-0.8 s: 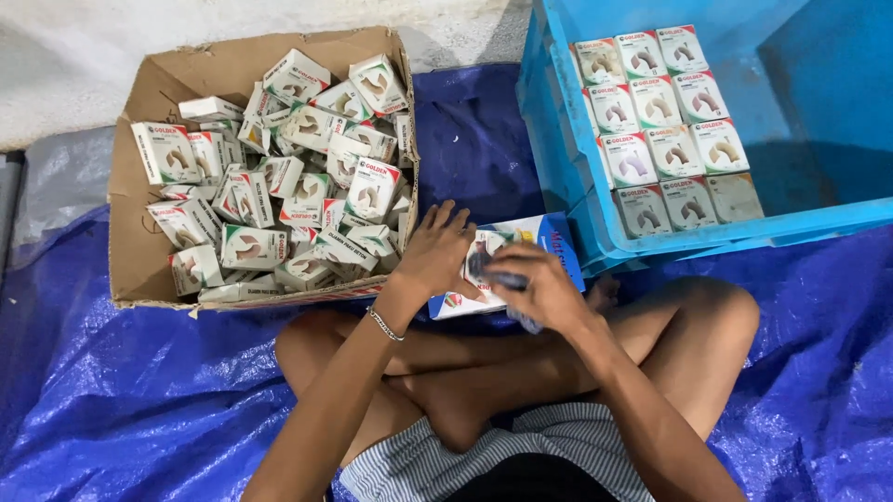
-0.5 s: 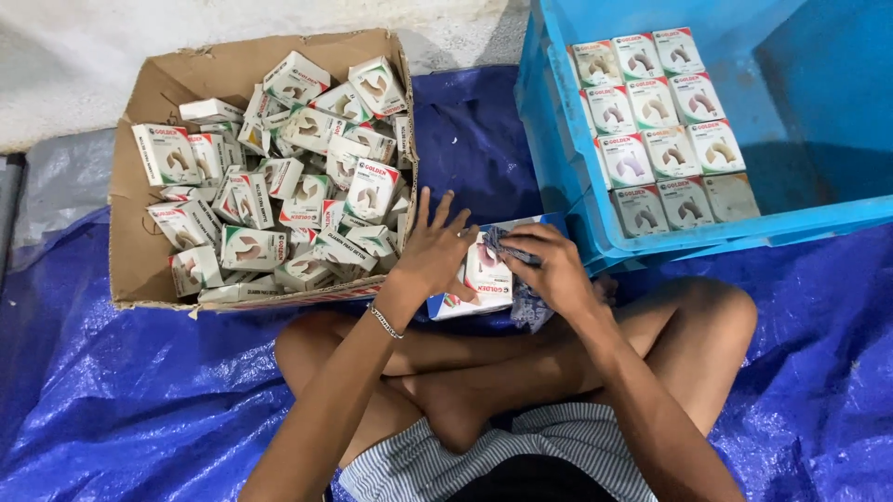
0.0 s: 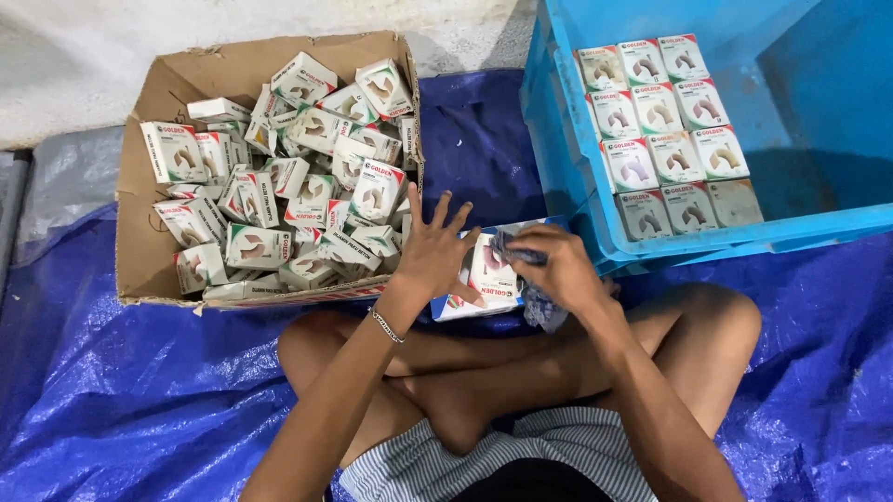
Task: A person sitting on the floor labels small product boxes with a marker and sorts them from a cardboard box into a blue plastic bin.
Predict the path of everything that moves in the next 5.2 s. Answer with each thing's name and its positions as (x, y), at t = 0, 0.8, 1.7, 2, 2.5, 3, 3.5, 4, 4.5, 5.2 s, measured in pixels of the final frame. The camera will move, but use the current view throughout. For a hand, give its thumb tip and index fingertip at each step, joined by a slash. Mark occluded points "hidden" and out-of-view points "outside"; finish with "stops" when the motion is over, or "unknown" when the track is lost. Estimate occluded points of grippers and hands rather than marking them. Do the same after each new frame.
blue-gray cloth rag: (533, 279) (502, 261) (534, 288) (490, 282) (501, 255) (521, 270) (536, 287) (533, 298) stops
left hand: (479, 301)/(478, 232) (486, 300)/(478, 233) (487, 302)/(480, 233) (486, 296)/(477, 230) (493, 302)/(477, 232) (495, 302)/(478, 232) (499, 299)/(477, 232) (502, 299)/(477, 232) (503, 299)/(465, 249) (499, 289)/(466, 268)
right hand: (512, 262)/(507, 246) (487, 268)/(485, 256) (509, 268)/(509, 255) (471, 292)/(475, 277) (486, 256)/(485, 246) (501, 247)/(502, 238) (514, 264)/(516, 256) (510, 288)/(520, 281) (531, 247)/(535, 237) (529, 262)/(542, 251)

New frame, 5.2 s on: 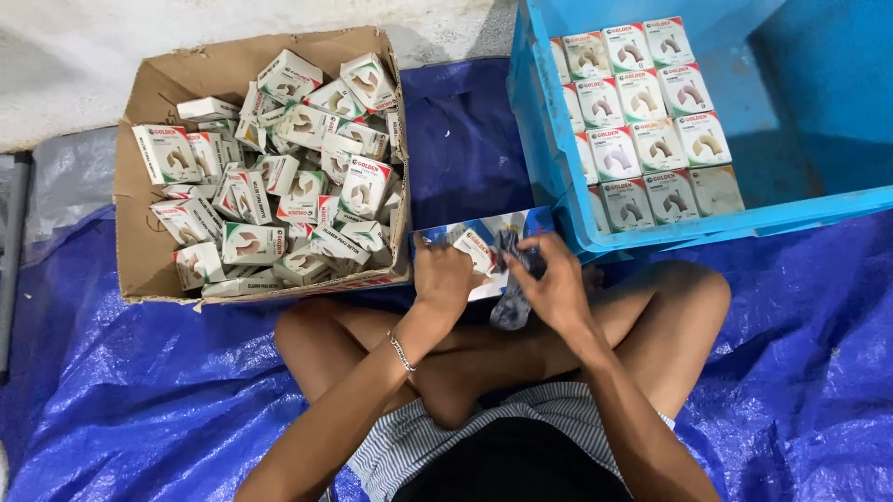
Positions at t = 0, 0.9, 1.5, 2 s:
small white product box with red and green corners: (476, 255) (471, 255) (538, 156) (622, 65)
left hand: (484, 280)/(452, 260) (461, 293)/(456, 216) (527, 206)/(518, 112) (599, 109)/(598, 25)
right hand: (508, 256)/(520, 246) (480, 287)/(474, 227) (559, 203)/(546, 113) (645, 99)/(633, 19)

